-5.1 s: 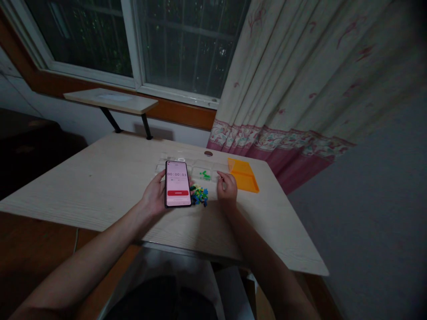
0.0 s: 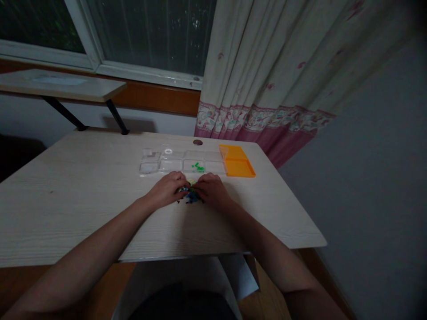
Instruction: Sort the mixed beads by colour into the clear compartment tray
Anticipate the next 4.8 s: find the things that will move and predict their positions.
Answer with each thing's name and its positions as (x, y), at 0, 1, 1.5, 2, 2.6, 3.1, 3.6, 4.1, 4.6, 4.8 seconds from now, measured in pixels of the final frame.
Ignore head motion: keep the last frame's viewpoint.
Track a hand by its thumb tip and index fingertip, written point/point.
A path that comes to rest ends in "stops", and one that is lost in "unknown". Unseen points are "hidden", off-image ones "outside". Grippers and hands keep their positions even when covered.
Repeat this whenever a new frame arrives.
small green bead: hidden hidden hidden (193, 187) (203, 165) (198, 163) hidden hidden hidden hidden
small green bead: hidden hidden hidden hidden hidden hidden hidden (191, 186) (195, 173) (202, 168)
left hand: (187, 192)/(190, 190) (184, 186)/(188, 185) (181, 184)/(189, 184) (182, 185)/(189, 185) (183, 185)/(190, 183) (181, 179)/(186, 178) stops
right hand: (196, 191)/(192, 188) (195, 191)/(193, 189) (194, 192)/(191, 189) (195, 188)/(193, 188) (204, 165)/(202, 164) (199, 162)/(197, 162) (195, 187)/(194, 187) (193, 189)/(192, 190) (197, 174)/(197, 175) (204, 166)/(204, 168)

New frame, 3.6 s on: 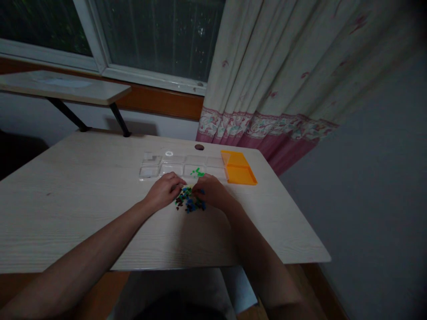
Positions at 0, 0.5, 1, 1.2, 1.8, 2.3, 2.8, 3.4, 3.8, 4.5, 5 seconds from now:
small green bead: hidden (191, 192) (195, 179) (203, 174) hidden hidden hidden hidden hidden hidden hidden
small green bead: hidden hidden hidden hidden hidden hidden hidden hidden (187, 190) (183, 179) (199, 173)
left hand: (180, 186)/(186, 185) (181, 185)/(187, 184) (181, 186)/(188, 185) (182, 187)/(189, 186) (182, 187)/(188, 185) (184, 194)/(189, 191) (184, 196)/(188, 192) (187, 196)/(186, 194) (188, 193)/(186, 193) (182, 179)/(181, 183) (181, 179)/(182, 182)
right hand: (195, 193)/(193, 193) (193, 195)/(191, 196) (198, 180)/(198, 181) (204, 172)/(204, 174) (204, 170)/(203, 170) (205, 169)/(204, 170) (205, 169)/(203, 171) (204, 169)/(202, 172) (203, 170)/(201, 172) (185, 183)/(183, 179) (200, 172)/(199, 173)

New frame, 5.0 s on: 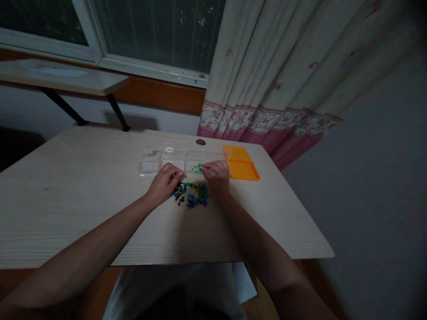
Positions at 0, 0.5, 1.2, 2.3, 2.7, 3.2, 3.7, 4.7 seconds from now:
small green bead: hidden hidden hidden hidden hidden (184, 189) (187, 181) (184, 177)
left hand: (182, 174)/(183, 177) (183, 176)/(184, 178) (185, 196)/(183, 192) (181, 196)/(183, 193) (180, 197)/(182, 194) (182, 192)/(183, 193) (186, 180)/(183, 183) (187, 176)/(185, 174)
right hand: (201, 167)/(201, 168) (207, 165)/(206, 165) (209, 164)/(207, 166) (209, 163)/(206, 166) (208, 164)/(206, 166) (208, 164)/(206, 166) (202, 167)/(200, 170) (186, 181)/(185, 181)

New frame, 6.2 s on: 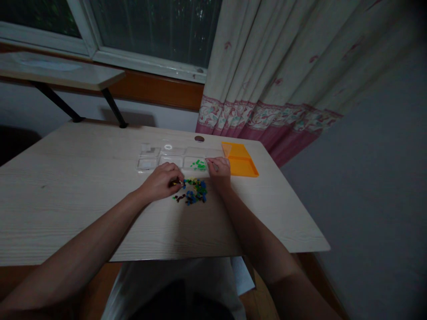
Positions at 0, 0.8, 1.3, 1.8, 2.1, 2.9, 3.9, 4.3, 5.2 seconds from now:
small green bead: hidden hidden (183, 183) (183, 173) (184, 174) (204, 162) hidden hidden hidden
left hand: (181, 185)/(182, 181) (180, 187)/(179, 185) (182, 184)/(183, 184) (184, 172)/(181, 176) (185, 174)/(181, 179) (180, 169)/(184, 171) (179, 182)/(185, 180) (173, 184)/(176, 182) (173, 187)/(176, 185)
right hand: (209, 161)/(206, 161) (208, 161)/(205, 161) (207, 161)/(204, 161) (185, 179)/(183, 173) (185, 177)/(184, 175) (205, 162)/(203, 161) stops

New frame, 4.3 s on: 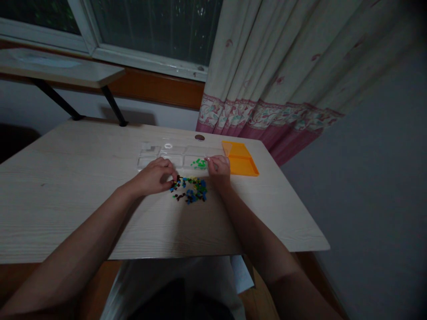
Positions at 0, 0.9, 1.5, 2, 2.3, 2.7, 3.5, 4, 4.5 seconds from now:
small green bead: hidden hidden hidden hidden hidden (177, 183) (181, 169) (182, 171) (188, 169)
left hand: (173, 183)/(176, 181) (173, 186)/(176, 184) (170, 185)/(176, 184) (173, 186)/(176, 184) (171, 185)/(176, 184) (174, 184)/(176, 185) (183, 169)/(182, 174) (184, 170)/(179, 176) (181, 167)/(179, 173)
right hand: (208, 159)/(205, 160) (208, 159)/(205, 160) (208, 159)/(205, 160) (208, 159)/(205, 160) (208, 159)/(205, 160) (208, 159)/(205, 160) (186, 174)/(182, 168) (185, 174)/(183, 173) (191, 170)/(189, 170)

